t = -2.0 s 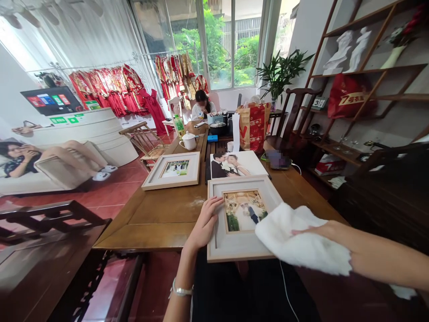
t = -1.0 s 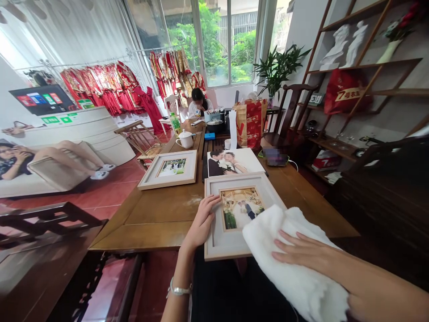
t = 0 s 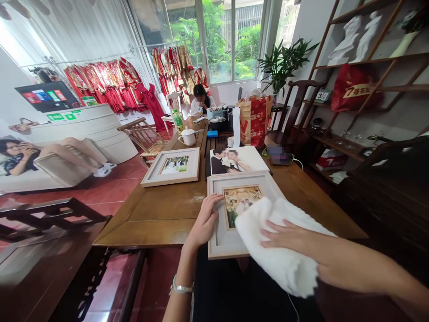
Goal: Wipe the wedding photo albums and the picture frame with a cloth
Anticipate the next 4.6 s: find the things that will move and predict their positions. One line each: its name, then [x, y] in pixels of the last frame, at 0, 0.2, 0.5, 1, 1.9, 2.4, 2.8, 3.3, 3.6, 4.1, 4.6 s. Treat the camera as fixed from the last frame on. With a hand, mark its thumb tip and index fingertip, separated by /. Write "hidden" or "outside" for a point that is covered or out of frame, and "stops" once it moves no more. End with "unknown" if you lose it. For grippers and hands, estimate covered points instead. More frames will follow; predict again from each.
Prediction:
white cloth: [282, 243] [299, 226] [274, 183] [272, 196] [267, 230] [232, 179] [233, 181] [249, 239] [283, 263] [297, 183] [278, 181]
left hand: [216, 213]/[226, 199] [216, 213]/[226, 198] [216, 212]/[224, 194] stops
right hand: [303, 259]/[267, 243] [318, 243]/[285, 223] [273, 200]/[253, 182] unknown

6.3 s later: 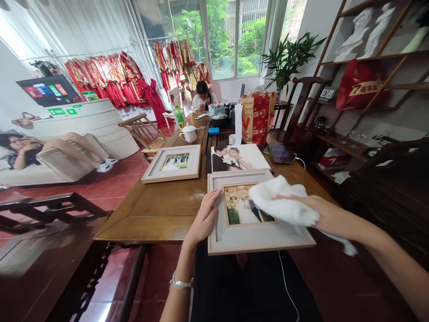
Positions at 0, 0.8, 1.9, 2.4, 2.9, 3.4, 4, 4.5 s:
white cloth: [285, 200] [294, 249] [296, 252] [270, 175] [279, 251] [262, 211] [278, 227] [239, 177]
right hand: [291, 212]/[275, 198] [318, 263]/[278, 247] [323, 266]/[284, 249] [270, 190]/[250, 174] [313, 271]/[262, 252] [263, 236]/[238, 208] [301, 248]/[259, 232] [242, 189]/[232, 189]

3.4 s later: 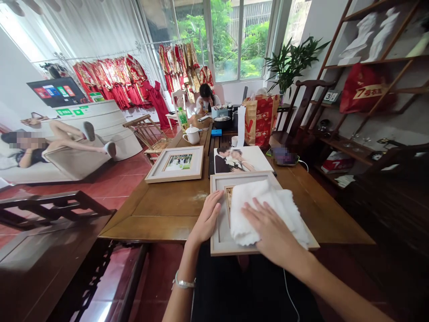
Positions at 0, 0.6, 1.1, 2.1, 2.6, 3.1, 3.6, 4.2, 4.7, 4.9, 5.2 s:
white cloth: [265, 213] [280, 229] [242, 178] [279, 183] [269, 198] [287, 220] [268, 179] [314, 244] [276, 174] [278, 202] [299, 258]
right hand: [266, 238]/[240, 209] [304, 251]/[262, 233] [245, 190]/[235, 190] [292, 191]/[277, 182] [275, 212]/[248, 197] [297, 235]/[273, 217] [271, 196]/[253, 179] [339, 260]/[300, 236] [273, 190]/[255, 173] [288, 226]/[252, 207] [329, 288]/[284, 261]

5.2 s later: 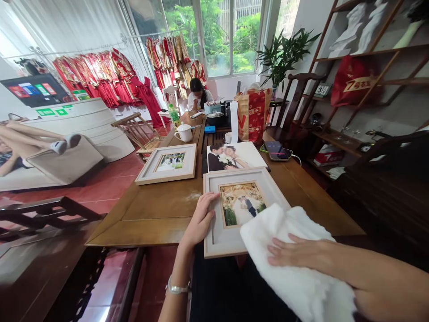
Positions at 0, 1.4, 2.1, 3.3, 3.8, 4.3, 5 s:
white cloth: [294, 258] [276, 222] [254, 248] [247, 181] [246, 218] [290, 208] [244, 243]
right hand: [324, 286]/[279, 261] [303, 231]/[276, 229] [278, 275]/[231, 251] [247, 193]/[234, 187] [244, 240]/[225, 218] [305, 228]/[272, 211] [264, 272]/[222, 240]

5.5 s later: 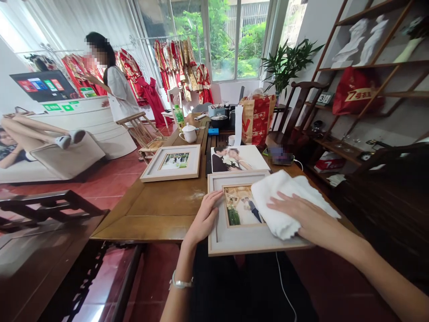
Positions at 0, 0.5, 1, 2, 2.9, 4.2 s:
white cloth: [290, 201] [276, 184] [279, 189] [286, 203] [298, 235] [299, 224]
left hand: [218, 208]/[227, 194] [217, 207]/[227, 195] [218, 207]/[228, 196] [218, 207]/[229, 196] [217, 202]/[219, 187] [219, 207]/[209, 185]
right hand: [297, 223]/[269, 208] [275, 199]/[261, 188] unknown

